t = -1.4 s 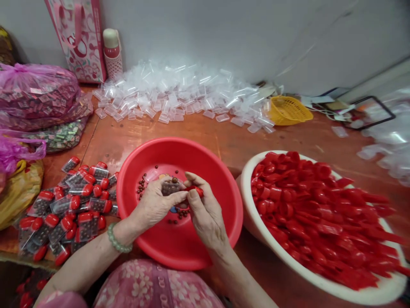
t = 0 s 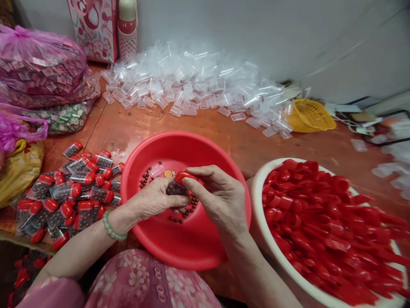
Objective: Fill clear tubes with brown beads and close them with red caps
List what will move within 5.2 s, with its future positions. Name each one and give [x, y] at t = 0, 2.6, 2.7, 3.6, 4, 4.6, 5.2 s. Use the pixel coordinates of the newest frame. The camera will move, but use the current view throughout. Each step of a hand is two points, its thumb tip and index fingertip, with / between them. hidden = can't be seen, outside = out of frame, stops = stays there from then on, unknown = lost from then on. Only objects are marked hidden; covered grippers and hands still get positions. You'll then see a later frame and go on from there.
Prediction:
red plastic basin: [186, 199] [185, 193] [186, 191] [188, 174] [203, 172] [208, 172] [199, 184]
clear plastic tube: hidden [179, 115] [181, 114] hidden hidden hidden [146, 210]
left hand: [197, 202]/[188, 201] [142, 173]/[128, 158] [147, 174]/[142, 163] [148, 181]/[152, 159] [160, 181]/[176, 166] [167, 180]/[177, 160] [162, 178]/[161, 168]
right hand: [185, 179]/[187, 174] [178, 115]/[183, 117] [181, 115]/[179, 110] [199, 199]/[188, 192] [194, 208]/[191, 210] [159, 222]/[153, 221] [150, 218]/[140, 211]

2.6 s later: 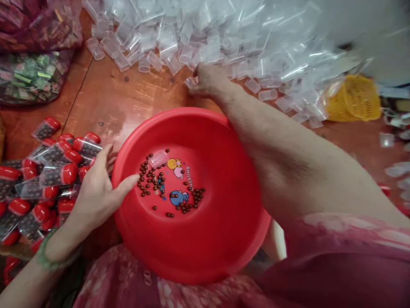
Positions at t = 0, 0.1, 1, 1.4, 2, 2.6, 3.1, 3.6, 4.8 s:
red plastic basin: [192, 195] [193, 191] [209, 185] [243, 193] [251, 192] [224, 199] [207, 198] [204, 215] [204, 215]
clear plastic tube: [191, 83] [194, 82] hidden hidden hidden [141, 221] [150, 216] [215, 223] [190, 200]
left hand: [137, 174]/[119, 148] [145, 176]/[138, 155] [148, 203]/[157, 166] [171, 213]/[206, 190] [184, 212]/[207, 176] [173, 199]/[171, 180] [158, 175]/[149, 149] [201, 236]/[202, 177] [207, 215]/[201, 199]
right hand: [190, 83]/[196, 88] [194, 84]/[193, 76] [205, 200]/[192, 188] [197, 207]/[192, 207] [156, 229]/[150, 226] [147, 231]/[134, 223] [154, 225]/[141, 215] [205, 244]/[194, 219] [373, 227]/[387, 199]

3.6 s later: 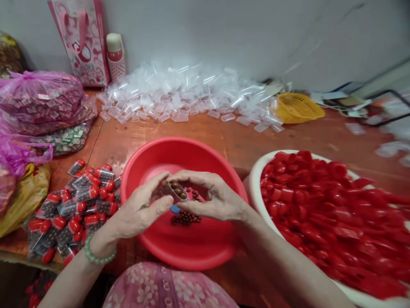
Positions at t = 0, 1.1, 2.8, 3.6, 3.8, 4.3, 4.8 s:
clear plastic tube: [177, 189] [169, 185] [167, 188] [165, 193] stops
left hand: [172, 196]/[173, 172] [177, 190]/[176, 185] [181, 199]/[180, 195] [176, 200]/[177, 199] [174, 201]/[177, 197] [174, 205]/[179, 202] [173, 204]/[176, 200]
right hand: [178, 203]/[166, 188] [288, 188]/[290, 170] unknown

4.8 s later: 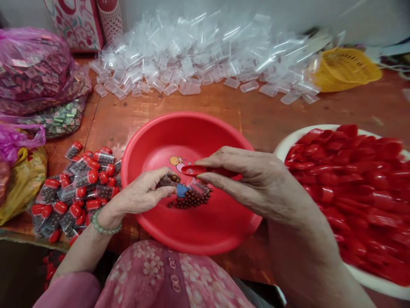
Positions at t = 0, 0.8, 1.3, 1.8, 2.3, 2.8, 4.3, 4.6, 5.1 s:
clear plastic tube: [168, 181] [162, 186] [161, 183] [163, 180] [156, 171] [161, 174] [163, 186] [164, 188] [157, 178]
red tube cap: [193, 170] [176, 184] [188, 178] [174, 178] [171, 167] [169, 162] [169, 180] [168, 184] [158, 172]
left hand: [177, 190]/[180, 186] [180, 199]/[177, 196] [177, 194]/[179, 188] [176, 178]/[173, 179] [176, 169]/[173, 168] [184, 184]/[179, 178] [184, 199]/[184, 197] [184, 203]/[186, 202] [181, 189]/[177, 189]
right hand: [199, 177]/[190, 171] [207, 199]/[186, 199] [217, 185]/[198, 184] [196, 192]/[185, 195] [177, 176]/[172, 160] [176, 166]/[166, 149] [172, 183]/[164, 181] [173, 187]/[162, 185] [157, 201]/[157, 158]

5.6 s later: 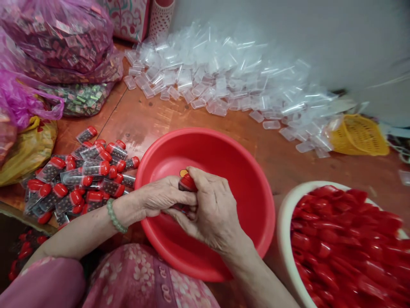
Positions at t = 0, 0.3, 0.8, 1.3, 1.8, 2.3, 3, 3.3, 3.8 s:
red plastic basin: [205, 204] [205, 204] [205, 204] [205, 204] [205, 204] [212, 194] [219, 179] [222, 177] [227, 180]
clear plastic tube: [184, 190] [187, 196] [191, 172] [150, 146] [117, 125] stops
red tube cap: [188, 181] [189, 187] [197, 156] [149, 142] [111, 131] stops
clear plastic tube: hidden hidden hidden hidden [199, 201] [213, 192] [202, 194] [203, 198] [213, 197]
left hand: [207, 209]/[198, 207] [195, 214]/[198, 216] [201, 143]/[209, 172] unknown
right hand: [171, 203]/[185, 169] [173, 205]/[181, 176] [178, 189]/[190, 149] [195, 191]/[198, 161] [204, 208]/[196, 203] [220, 192]/[217, 185] [202, 201]/[196, 198] [200, 208]/[198, 199] [214, 206]/[213, 192]

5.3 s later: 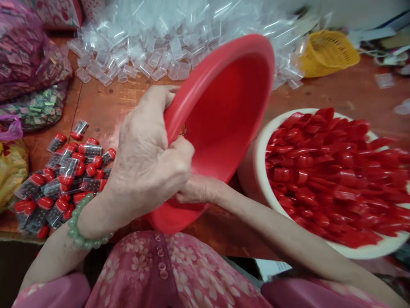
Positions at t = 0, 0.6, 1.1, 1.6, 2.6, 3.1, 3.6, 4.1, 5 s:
red plastic basin: [213, 133] [185, 153] [176, 161] stops
clear plastic tube: hidden [158, 177] [165, 158] [158, 158] [152, 155] [153, 152] [157, 151] [180, 163] [200, 169]
left hand: [176, 144]/[198, 108] [128, 147]/[125, 138] [171, 173]/[171, 140] [166, 167]/[173, 150] [160, 163]/[162, 150] [164, 163]/[165, 150] [167, 167]/[170, 138] [181, 165]/[184, 157] [213, 171]/[204, 163]
right hand: [163, 191]/[155, 189] [160, 190]/[150, 179] [169, 173]/[156, 159] [167, 166]/[164, 160] [165, 168]/[162, 144] [289, 164]/[288, 165] unknown

